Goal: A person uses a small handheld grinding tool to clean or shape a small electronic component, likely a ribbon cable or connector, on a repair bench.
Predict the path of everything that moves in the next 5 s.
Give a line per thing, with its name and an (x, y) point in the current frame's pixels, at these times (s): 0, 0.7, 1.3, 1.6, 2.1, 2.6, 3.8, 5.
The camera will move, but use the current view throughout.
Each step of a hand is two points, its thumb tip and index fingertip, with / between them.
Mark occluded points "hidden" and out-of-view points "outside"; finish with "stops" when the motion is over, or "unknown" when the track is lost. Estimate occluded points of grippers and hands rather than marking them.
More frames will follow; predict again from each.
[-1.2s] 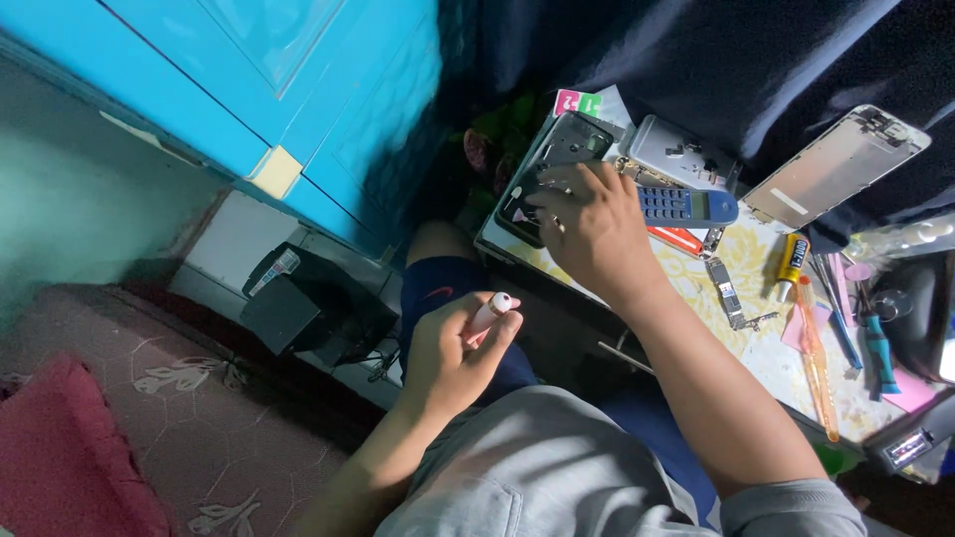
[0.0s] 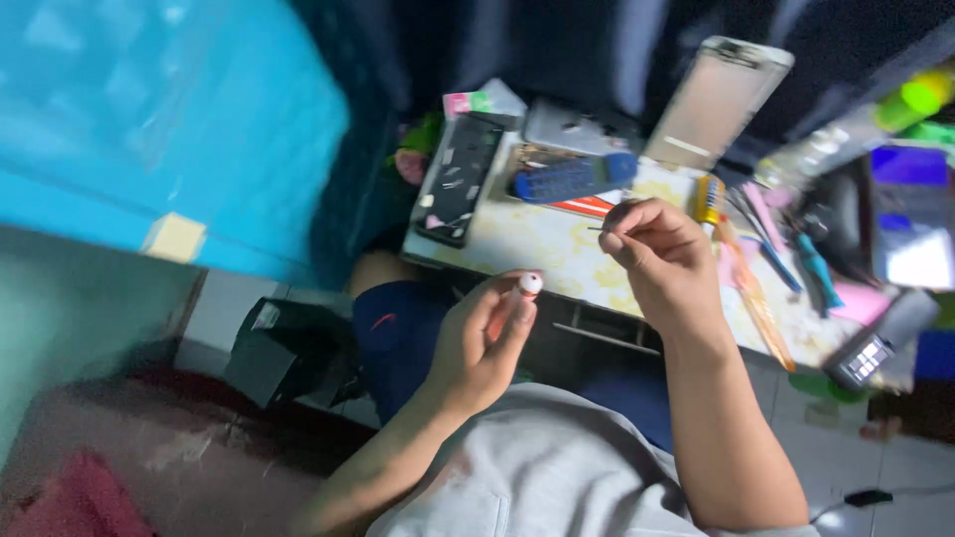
pink handheld grinding pen: (516, 301) (661, 320) (640, 323) (644, 337) (634, 362) (613, 362) (654, 405) (664, 337)
thin metal grinding bit: (597, 228) (665, 300) (660, 314) (665, 334) hidden hidden hidden hidden
left hand: (533, 306)/(529, 288) (677, 333)/(676, 305) (649, 334)/(651, 299) (652, 346)/(657, 314) (650, 369)/(643, 359) (628, 378)/(607, 363) (665, 389)/(653, 432) (681, 350)/(679, 344)
right hand: (606, 239)/(620, 230) (679, 301)/(687, 285) (670, 320)/(669, 311) (678, 335)/(676, 330) (664, 364)/(663, 365) (644, 368)/(640, 367) (682, 434)/(699, 385) (681, 321)/(697, 332)

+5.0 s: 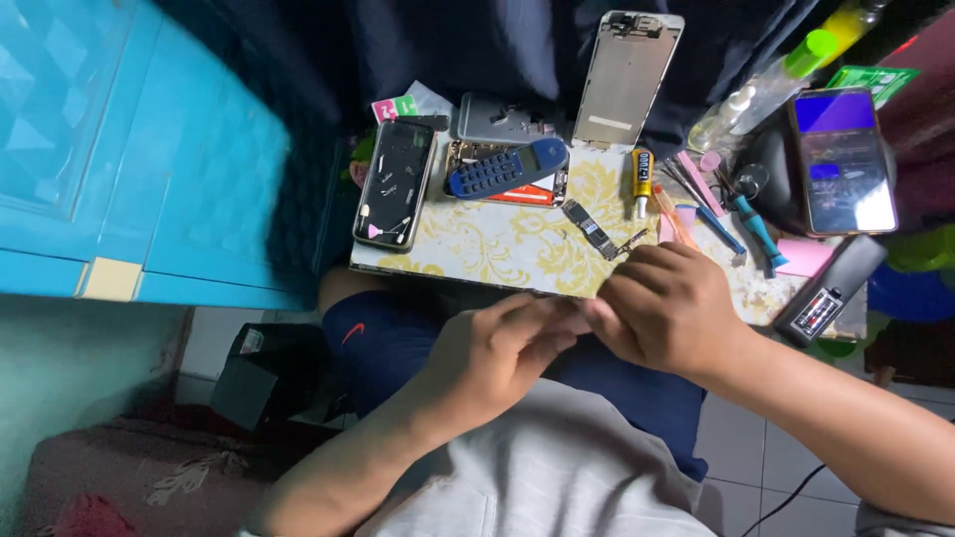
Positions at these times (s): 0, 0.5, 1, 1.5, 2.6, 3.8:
pink handheld grinding pen: (564, 319) (564, 334) (571, 344) (572, 338) (560, 315) (568, 316)
left hand: (580, 330)/(579, 324) (559, 343)/(573, 330) (566, 355)/(578, 343) (597, 355)/(591, 329) (569, 329)/(538, 329) (596, 319)/(564, 313)
right hand: (589, 301)/(616, 309) (602, 324)/(615, 321) (606, 345)/(615, 328) (589, 331)/(617, 312) (575, 286)/(618, 312) (585, 325)/(614, 308)

